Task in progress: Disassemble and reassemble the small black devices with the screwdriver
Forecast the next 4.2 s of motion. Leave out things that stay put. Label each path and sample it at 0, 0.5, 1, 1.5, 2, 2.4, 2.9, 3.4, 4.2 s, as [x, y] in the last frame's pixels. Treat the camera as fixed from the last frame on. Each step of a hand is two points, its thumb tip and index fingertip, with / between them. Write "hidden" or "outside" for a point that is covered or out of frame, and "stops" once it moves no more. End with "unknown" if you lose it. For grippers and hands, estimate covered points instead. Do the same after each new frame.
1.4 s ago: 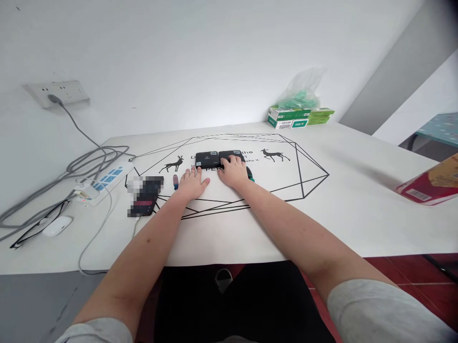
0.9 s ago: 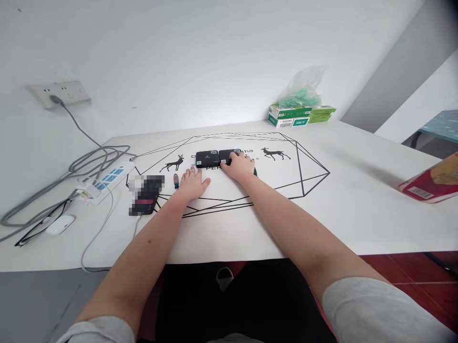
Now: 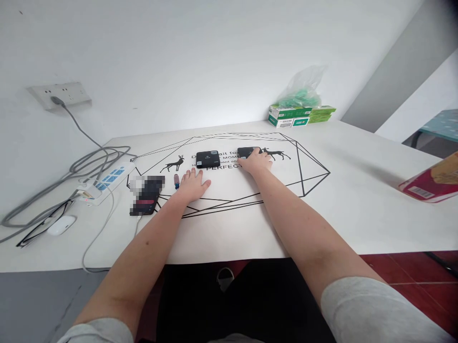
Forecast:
small black box device with a white label underneath: [248, 153] [248, 153] [239, 147] [214, 154] [207, 168] [217, 182] [223, 187] stops
green and black screwdriver: hidden hidden hidden hidden hidden [244, 176] [234, 150] [227, 155] [230, 160]
left hand: [209, 180]/[200, 171] [209, 180]/[200, 172] [202, 175]/[203, 181] [213, 178]/[197, 153] [216, 184]/[196, 150] [223, 200]/[217, 169] [228, 203]/[223, 175] [228, 204]/[226, 176] [218, 175]/[219, 179]
right hand: [239, 160]/[256, 153] [240, 160]/[257, 154] [237, 150]/[248, 150] [217, 158]/[225, 154] [208, 162]/[206, 178] [232, 178]/[238, 169] [229, 146]/[229, 134] [222, 154]/[221, 142] [229, 147]/[224, 145]

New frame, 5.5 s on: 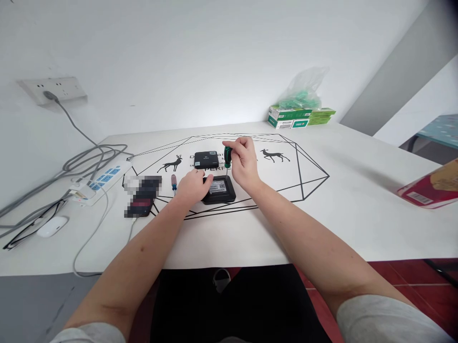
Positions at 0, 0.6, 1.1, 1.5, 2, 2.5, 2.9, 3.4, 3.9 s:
green and black screwdriver: [228, 159] [232, 154] [228, 157] [234, 153] [231, 155] [234, 152] stops
left hand: [211, 174]/[206, 180] [197, 183]/[204, 182] [197, 181]/[205, 179] [199, 182]/[205, 178] [202, 183]/[205, 180] [203, 177]/[206, 179] [204, 177]/[207, 180] [204, 177]/[206, 180] [215, 180]/[216, 178]
right hand: [236, 149]/[222, 145] [227, 153]/[229, 143] [231, 148]/[226, 144] [231, 152]/[231, 142] [225, 153]/[228, 143] [228, 150]/[234, 138] [230, 152]/[228, 142] [225, 154]/[230, 137] [227, 149]/[237, 136]

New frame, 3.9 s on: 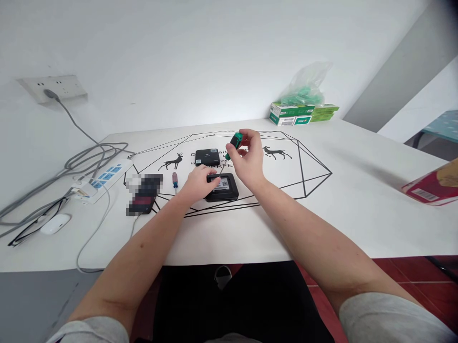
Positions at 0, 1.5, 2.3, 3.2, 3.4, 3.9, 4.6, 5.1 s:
small black box device with a white label underneath: [221, 187] [231, 193] stops
green and black screwdriver: [233, 149] [220, 158] stops
left hand: [216, 178]/[216, 176] [228, 215]/[218, 175] stops
right hand: [228, 146]/[238, 133] [221, 158]/[213, 143] [217, 155]/[215, 143] [222, 155]/[215, 145] [227, 151]/[213, 146] [213, 160]/[220, 147] [221, 158]/[217, 148] [224, 158]/[217, 142]

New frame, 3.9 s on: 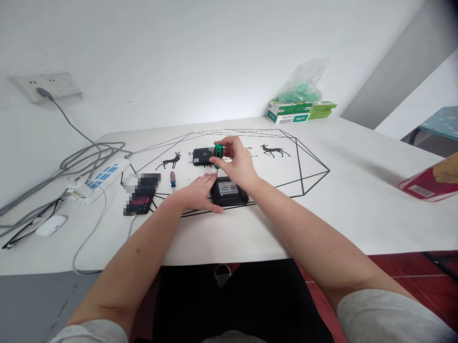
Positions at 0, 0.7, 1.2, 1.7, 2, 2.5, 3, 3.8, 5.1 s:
left hand: [226, 213]/[217, 174] [225, 213]/[216, 174] [225, 213]/[215, 174] [225, 213]/[216, 174] [225, 213]/[218, 174] [225, 200]/[218, 173] stops
right hand: [211, 159]/[218, 146] [218, 156]/[214, 146] [222, 157]/[215, 140] [213, 159]/[214, 143] [217, 156]/[220, 137] stops

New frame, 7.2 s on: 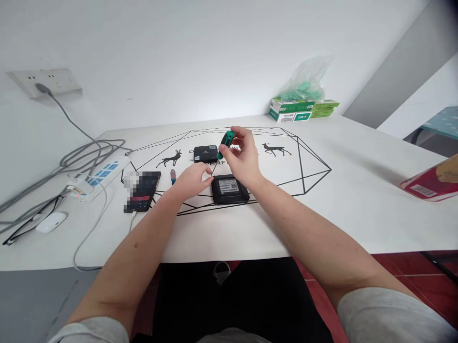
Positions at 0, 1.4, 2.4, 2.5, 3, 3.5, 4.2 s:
green and black screwdriver: [224, 147] [224, 151] [219, 165] stops
left hand: [211, 176]/[211, 178] [210, 186]/[210, 171] [224, 202]/[220, 175] [225, 201]/[221, 174] [226, 202]/[224, 178] [223, 201]/[222, 176] [223, 201]/[225, 174]
right hand: [221, 147]/[229, 129] [219, 151]/[225, 134] [209, 160]/[218, 154] [211, 158]/[215, 154] [222, 154]/[216, 155] [213, 160]/[206, 153] [210, 164]/[209, 151]

